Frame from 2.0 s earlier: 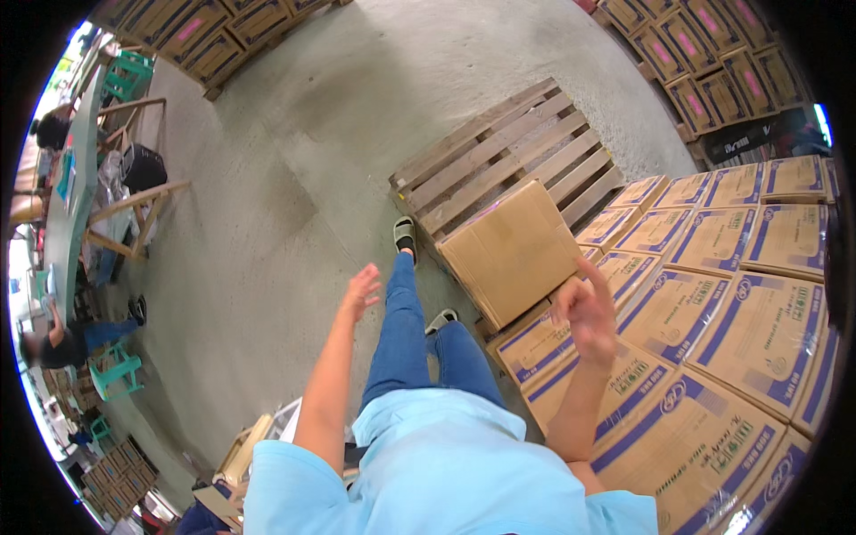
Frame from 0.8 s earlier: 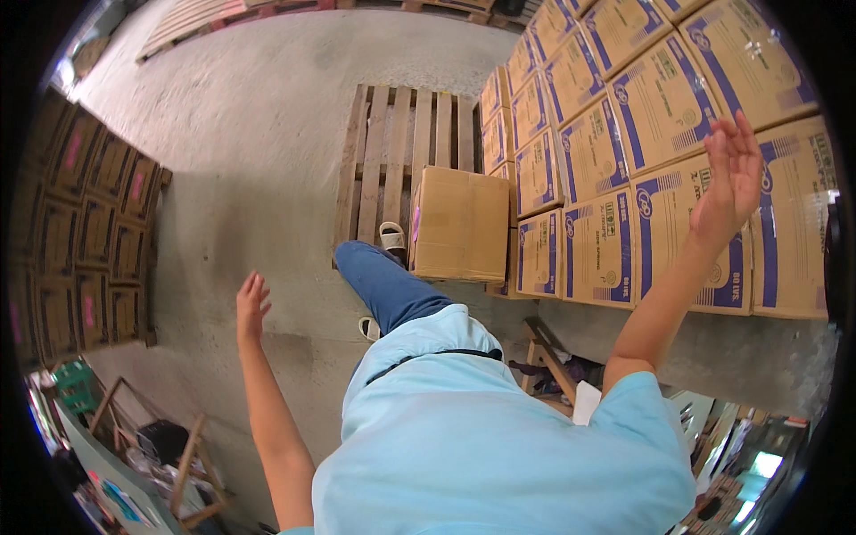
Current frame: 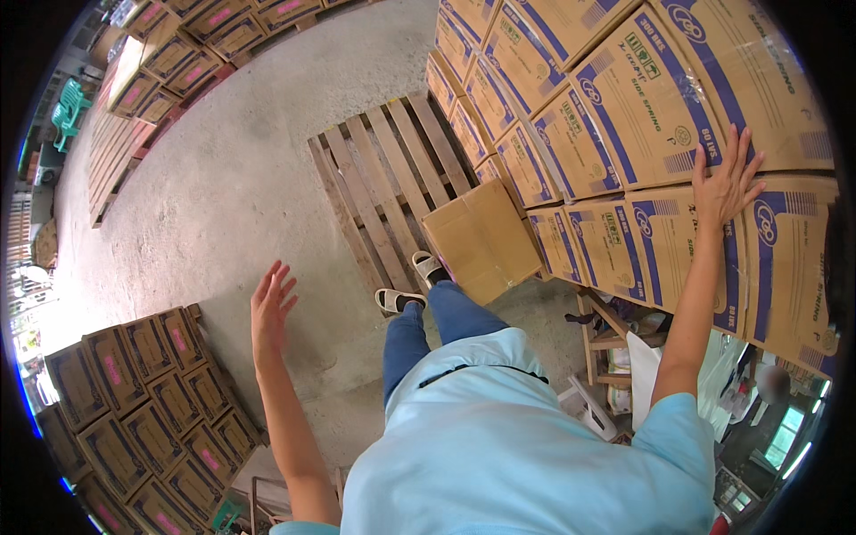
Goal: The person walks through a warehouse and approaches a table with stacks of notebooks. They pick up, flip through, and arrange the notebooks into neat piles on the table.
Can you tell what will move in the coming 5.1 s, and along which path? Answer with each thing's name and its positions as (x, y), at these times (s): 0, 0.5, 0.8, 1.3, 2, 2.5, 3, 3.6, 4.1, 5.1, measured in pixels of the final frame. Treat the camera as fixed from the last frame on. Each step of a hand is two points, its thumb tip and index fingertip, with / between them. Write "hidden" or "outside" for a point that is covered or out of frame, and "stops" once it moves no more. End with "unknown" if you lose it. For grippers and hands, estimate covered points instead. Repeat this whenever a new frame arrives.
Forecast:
left hand: (276, 275)/(279, 263) (246, 293)/(256, 285) (238, 291)/(251, 285) (256, 327)/(262, 323) (407, 395)/(395, 385) (457, 482)/(455, 480) (471, 476)/(470, 473) (511, 429)/(511, 425) (525, 420)/(524, 416) (507, 423)/(506, 407)
right hand: (702, 142)/(734, 125) (705, 148)/(733, 131) (700, 148)/(730, 129) (690, 143)/(719, 120) (669, 189)/(687, 176) (578, 372)/(582, 357) (529, 328)/(526, 312) (507, 261)/(507, 252) (512, 281)/(509, 273) (483, 405)/(472, 402)

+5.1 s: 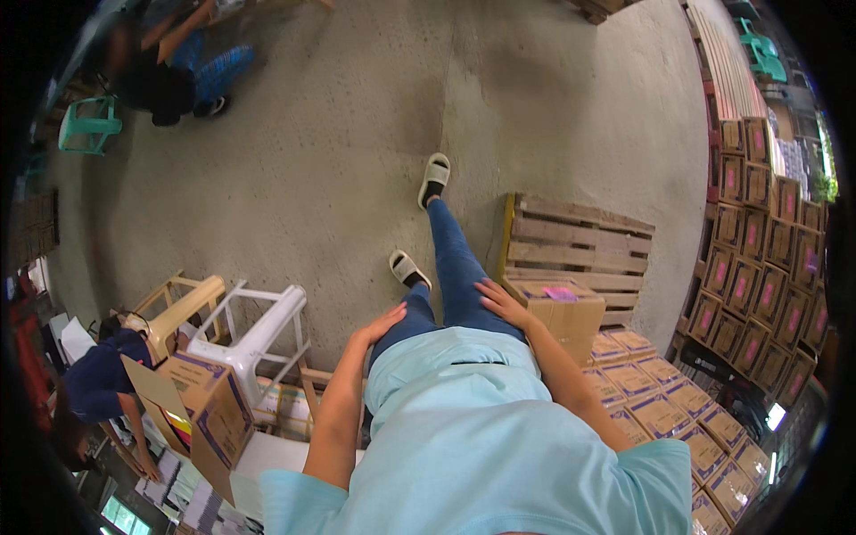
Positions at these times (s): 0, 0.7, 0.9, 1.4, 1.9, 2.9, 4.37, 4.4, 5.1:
left hand: (405, 312)/(406, 306) (239, 38)/(257, 37) (330, 10)/(322, 12) outside unknown
right hand: (483, 304)/(479, 286) (453, 3)/outside outside outside unknown

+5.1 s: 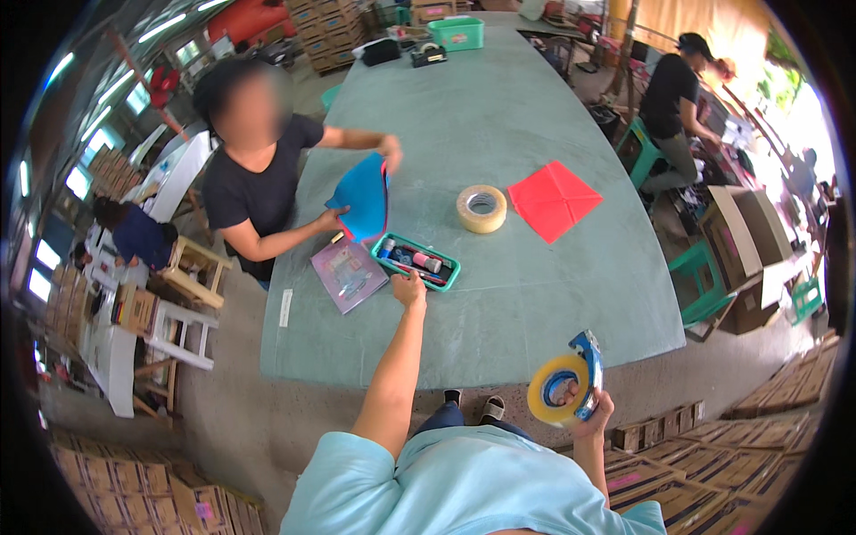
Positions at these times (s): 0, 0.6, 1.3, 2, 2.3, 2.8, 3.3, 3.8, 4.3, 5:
green plastic basket of supplies: (416, 262) (344, 362) (182, 428) (156, 284) (167, 238) (208, 163) (240, 106) (283, 77) (310, 55) (341, 21)
blue tape dispenser with yellow roll: (566, 384) (422, 375) (215, 414) (179, 282) (188, 237) (220, 163) (249, 114) (283, 91) (311, 62) (350, 26)
left hand: (416, 270)/(411, 278) (346, 358)/(347, 361) (198, 436)/(188, 436) (164, 296)/(162, 292) (169, 250)/(172, 249) (209, 173)/(210, 177) (210, 189)/(209, 190) (246, 115)/(246, 117) (289, 81)/(291, 83) (324, 59)/(325, 62)
right hand: (601, 388)/(585, 371) (418, 388)/(419, 370) (204, 421)/(215, 417) (168, 288)/(178, 287) (180, 242)/(189, 241) (224, 167)/(229, 170) (249, 114)/(256, 115) (291, 84)/(298, 87) (315, 63)/(321, 65) (349, 28)/(354, 29)

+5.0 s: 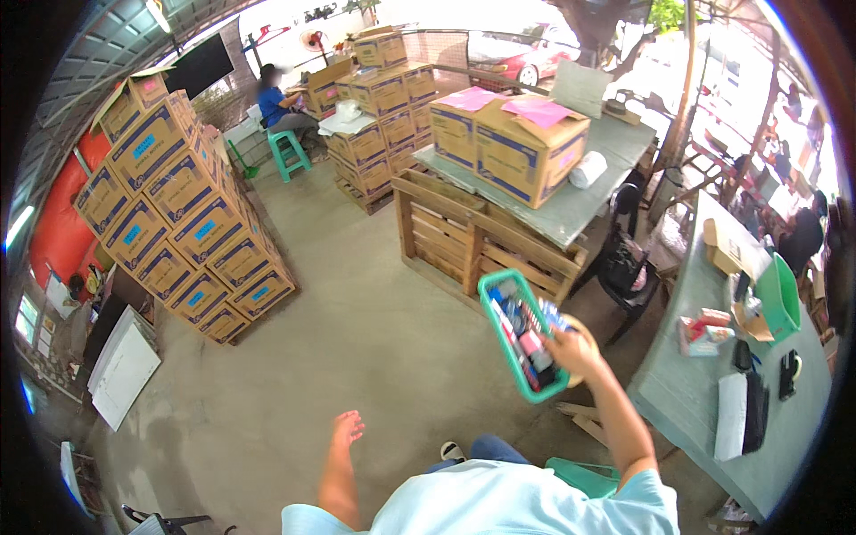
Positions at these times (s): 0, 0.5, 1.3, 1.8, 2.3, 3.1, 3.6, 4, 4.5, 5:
green plastic basket of supplies: (523, 336) hidden hidden (468, 95) (371, 71) hidden hidden hidden hidden hidden
blue tape dispenser with yellow roll: (570, 340) hidden hidden (488, 91) hidden hidden hidden hidden hidden hidden
left hand: (357, 411)/(357, 411) (297, 324)/(298, 327) (338, 317)/(343, 328) (316, 277)/(318, 286) (286, 221)/(287, 230) (233, 103)/(237, 103) unknown
right hand: (542, 339)/(545, 329) (440, 120)/(443, 119) (403, 119)/(399, 113) (493, 97)/(490, 88) (341, 114)/(342, 107) (245, 91)/(244, 91) (231, 96)/(229, 96) (232, 109)/(230, 110) (210, 134)/(208, 135) (200, 142)/(200, 144)

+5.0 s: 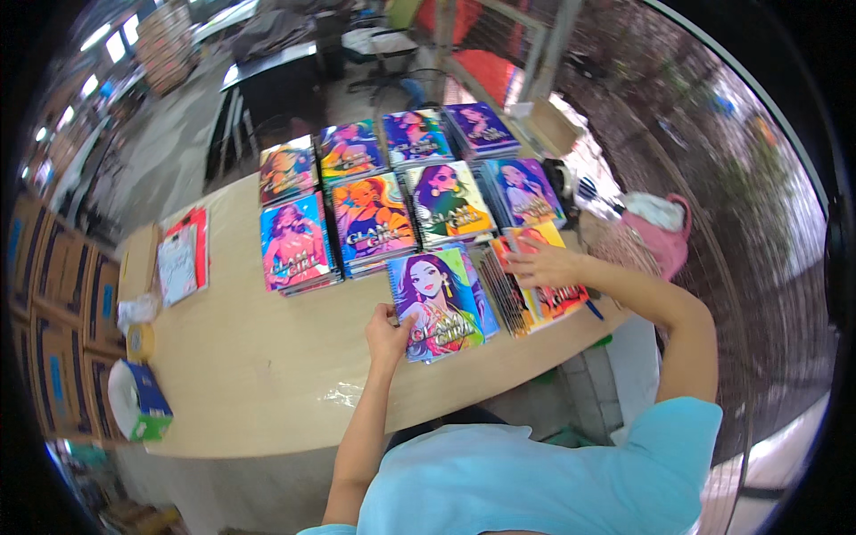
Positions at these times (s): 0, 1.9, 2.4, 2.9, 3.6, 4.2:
red and yellow spiral notebook: (546, 272) (264, 368) hidden hidden hidden hidden
pink and cyan spiral notebook: (296, 242) (243, 270) hidden hidden hidden hidden
orange face spiral notebook: (288, 170) (262, 173) (288, 379) (281, 372) hidden hidden
purple and yellow spiral notebook: (349, 150) (349, 150) (349, 150) (347, 154) (290, 384) (290, 384)
white and green spiral notebook: (448, 202) (448, 202) (448, 202) (448, 202) (448, 202) (433, 190)
left hand: (415, 316)/(394, 309) (234, 292)/(223, 283) (261, 397)/(251, 384) (347, 222)/(332, 218) (249, 373)/(238, 363) (420, 205)/(402, 196)
right hand: (535, 280)/(521, 282) (280, 150)/(264, 150) (321, 374)/(321, 355) (340, 156)/(320, 156) (353, 338)/(347, 323) (407, 134)/(394, 134)

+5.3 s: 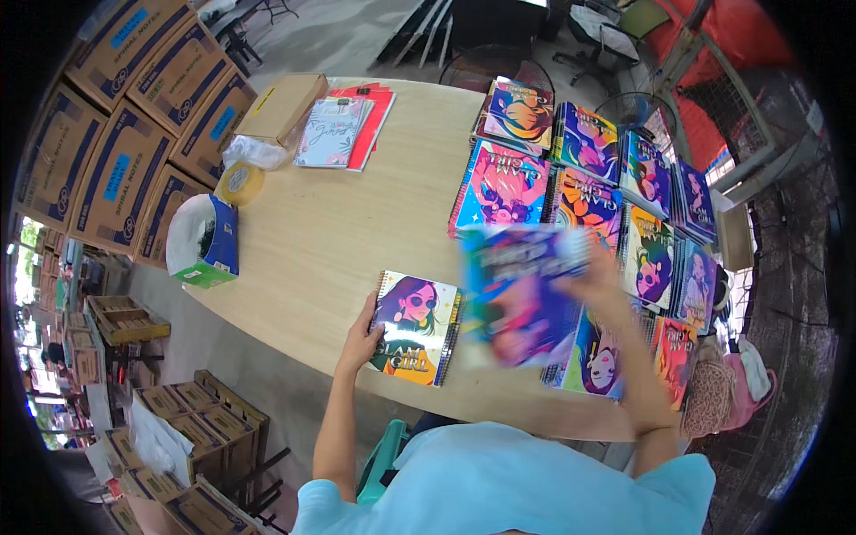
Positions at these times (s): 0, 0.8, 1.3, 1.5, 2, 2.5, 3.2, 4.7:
blue and teal spiral notebook: (522, 294) (419, 323) (419, 323) (419, 323) hidden hidden hidden hidden
lilac spiral notebook with blue-haired girl: (695, 285) (695, 285) (699, 289) (712, 274) (410, 330) hidden hidden hidden
dark purple spiral notebook: (695, 199) (695, 199) (703, 204) (705, 209) (618, 325) (453, 361) (445, 369) hidden
green and purple spiral notebook: (598, 358) (598, 358) (598, 358) (598, 358) (598, 358) (598, 358) (571, 343) hidden
red and yellow spiral notebook: (674, 361) (674, 361) (674, 361) (674, 361) (674, 361) (674, 361) (675, 379) hidden
pink and cyan spiral notebook: (503, 189) (503, 189) (503, 189) (503, 189) (503, 189) (503, 189) (503, 189) (391, 330)
orange face spiral notebook: (516, 114) (516, 114) (516, 114) (516, 114) (516, 114) (516, 114) (516, 114) (483, 308)
left hand: (383, 325)/(375, 294) (597, 326)/(603, 286) (683, 283)/(679, 264) (692, 275)/(691, 252) (377, 320)/(371, 299) (464, 343)/(458, 312) (556, 343)/(559, 323) (377, 292)/(379, 285)
right hand: (601, 264)/(607, 224) (679, 268)/(680, 258) (697, 210)/(685, 202) (712, 213)/(707, 203) (649, 290)/(667, 254) (581, 352)/(590, 335) (697, 392)/(719, 366) (508, 331)/(529, 290)

